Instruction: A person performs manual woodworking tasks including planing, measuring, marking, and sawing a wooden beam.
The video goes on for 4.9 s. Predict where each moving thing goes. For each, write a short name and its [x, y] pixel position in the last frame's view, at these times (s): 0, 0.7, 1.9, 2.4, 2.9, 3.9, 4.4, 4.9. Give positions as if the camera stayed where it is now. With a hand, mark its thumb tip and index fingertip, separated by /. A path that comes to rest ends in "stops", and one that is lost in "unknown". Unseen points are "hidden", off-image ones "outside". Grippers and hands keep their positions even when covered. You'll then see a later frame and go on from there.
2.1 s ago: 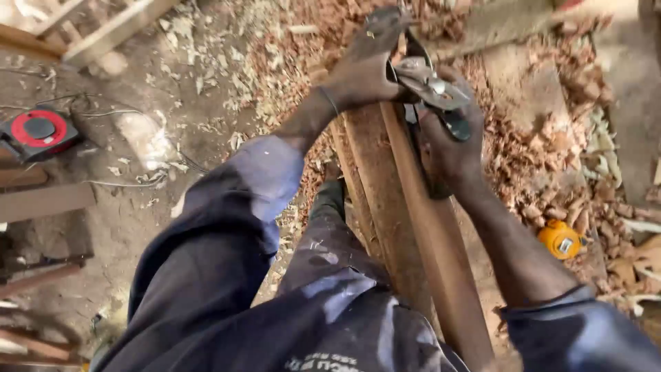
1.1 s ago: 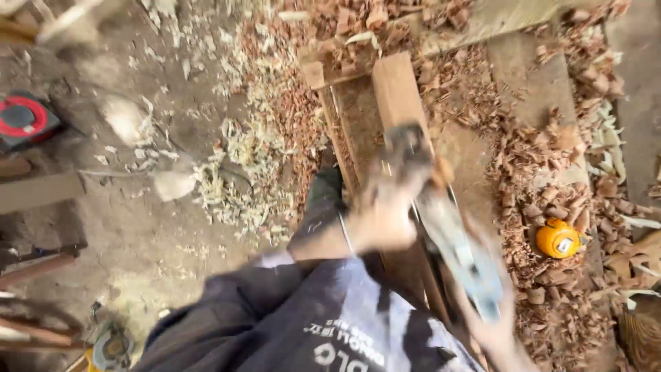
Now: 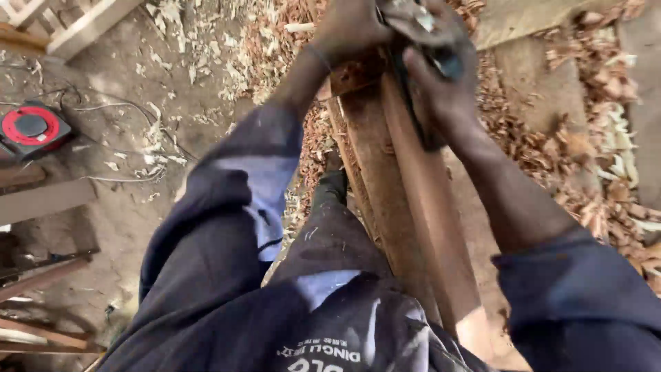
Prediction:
large metal hand plane: [416, 41] [440, 56] [446, 220] [432, 150] [434, 11] [450, 216] [428, 90] [450, 208]
left hand: [400, 38]/[389, 17] [426, 54]/[408, 37] [421, 199]/[431, 170] [421, 145]/[426, 118] [402, 27]/outside [416, 192]/[424, 171] [423, 89]/[434, 43] [455, 212]/[440, 143]
right hand: [411, 63]/[421, 28] [437, 81]/[442, 46] [458, 272]/[472, 234] [437, 195]/[461, 155] [425, 50]/[434, 15] [462, 250]/[485, 229] [446, 125]/[466, 72] [502, 221]/[480, 209]

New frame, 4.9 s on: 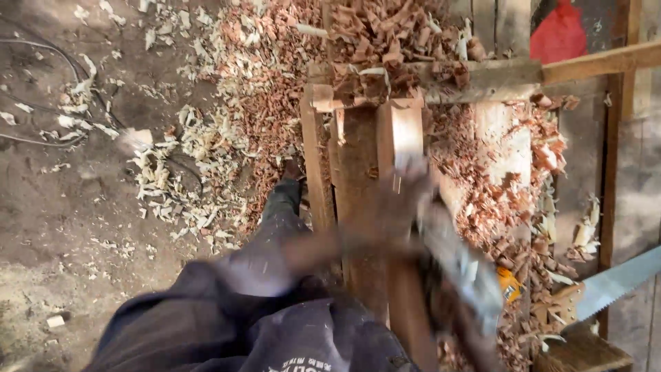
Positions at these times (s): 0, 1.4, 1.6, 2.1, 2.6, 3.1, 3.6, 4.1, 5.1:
large metal hand plane: [444, 248] [419, 286] [416, 160] [447, 286] [448, 95] [471, 229] stops
curved wooden beam: [408, 289] [408, 289] [408, 289] [392, 254] [402, 254] [427, 314] outside outside outside
left hand: [441, 250]/[436, 185] [408, 291]/[414, 235] [413, 162]/[413, 119] [409, 284]/[386, 213] [413, 276]/[384, 213] [415, 262]/[395, 200] outside/[437, 361] outside outside
right hand: [466, 263]/[446, 248] [432, 286]/[442, 258] [416, 183]/[421, 163] [457, 329]/[470, 314] [468, 112]/[474, 140] [493, 254]/[485, 247] outside outside outside

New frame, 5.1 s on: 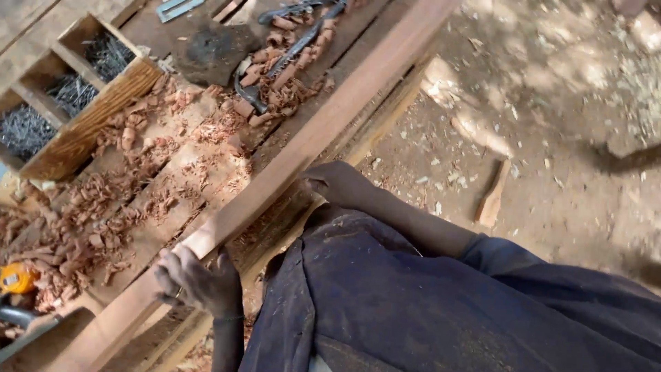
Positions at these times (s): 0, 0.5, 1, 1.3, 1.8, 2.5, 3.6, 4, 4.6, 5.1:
curved wooden beam: [263, 188] [238, 206] [202, 233] [179, 266] [153, 283] [152, 267] [92, 342] stops
yellow tape measure: [15, 279] [15, 279] [15, 279] [15, 279] [15, 279] [28, 260] [192, 271] [206, 275] [282, 129] [242, 161]
silver pen: hidden hidden [293, 195] [251, 194] [255, 195] [226, 195] [172, 262] [187, 261] [256, 116] [219, 146]
left hand: [221, 249]/[183, 252] [271, 227]/[239, 202] [164, 270]/[124, 278] [98, 360]/[117, 316] [85, 332]/[111, 317] [29, 267]/[15, 260] [178, 278]/[171, 270] [193, 289]/[181, 269] outside outside
right hand: [308, 184]/[298, 179] [329, 40]/[317, 66] [204, 198]/[239, 205] [266, 221]/[240, 195] [257, 220]/[246, 198] [232, 215]/[226, 200] [169, 281]/[175, 267] [197, 281]/[199, 268] [273, 129]/[269, 127] [237, 163]/[230, 165]

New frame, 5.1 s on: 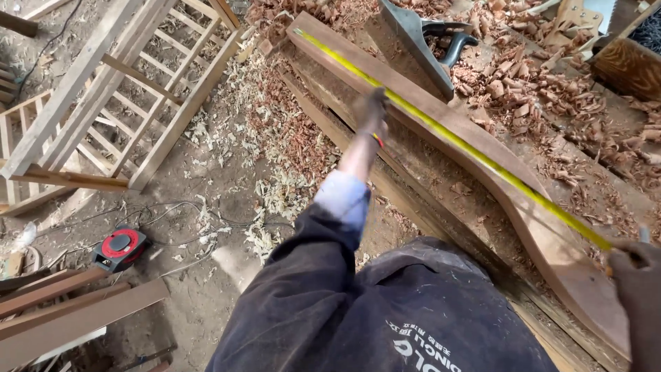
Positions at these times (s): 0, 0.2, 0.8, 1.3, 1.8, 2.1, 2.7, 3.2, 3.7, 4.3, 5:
yellow tape measure: [618, 258] [644, 263] [641, 258] [649, 271] outside outside outside outside outside outside outside
silver pen: [644, 236] outside [660, 232] outside outside outside outside outside outside outside outside
left hand: [383, 91]/[379, 95] [369, 79]/[367, 83] [365, 79]/[356, 85] [374, 86]/[359, 102] [547, 199]/[535, 206] outside outside outside outside outside outside
right hand: [612, 252]/[606, 241] [637, 258]/[634, 250] [636, 255]/[632, 245] [637, 269]/[630, 257] outside outside outside outside outside outside outside

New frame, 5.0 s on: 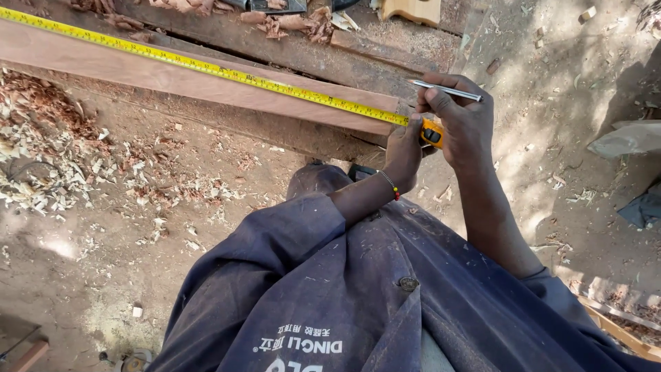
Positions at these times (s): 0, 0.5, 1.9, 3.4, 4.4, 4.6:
yellow tape measure: [431, 133] [410, 120] [410, 109] [436, 147] [414, 134] [412, 134]
silver pen: [446, 90] [419, 101] [417, 105] [458, 127] [452, 122] [451, 122]
left hand: [419, 112]/[429, 127] [416, 138]/[422, 132] [422, 113]/[419, 128] [170, 56]/[178, 56] outside outside
right hand: [427, 90]/[427, 76] [407, 105]/[402, 102] [403, 111]/[398, 107] [445, 130]/[440, 131] [434, 114]/[433, 113] [433, 115]/[431, 111]

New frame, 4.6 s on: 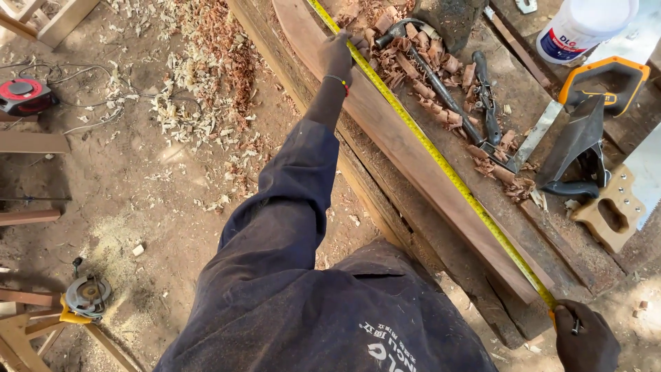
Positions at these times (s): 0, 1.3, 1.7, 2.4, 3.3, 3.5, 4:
yellow tape measure: [558, 313] [554, 303] [556, 301] [552, 296] [551, 293] [555, 299] [554, 305]
silver pen: [575, 325] [571, 315] [573, 313] [562, 306] [559, 297] [567, 299] [573, 302]
left hand: [347, 32]/[353, 35] [330, 17]/[330, 20] [327, 16]/[330, 24] [330, 28]/[328, 29] [493, 224]/[492, 222] [544, 303]/[540, 307] [554, 286]/[553, 290]
right hand: [561, 307]/[558, 302] [561, 299]/[558, 295] [563, 297]/[560, 293] [552, 296]/[547, 293] [553, 287]/[547, 285] [560, 293]/[553, 290] [568, 294]/[555, 289]

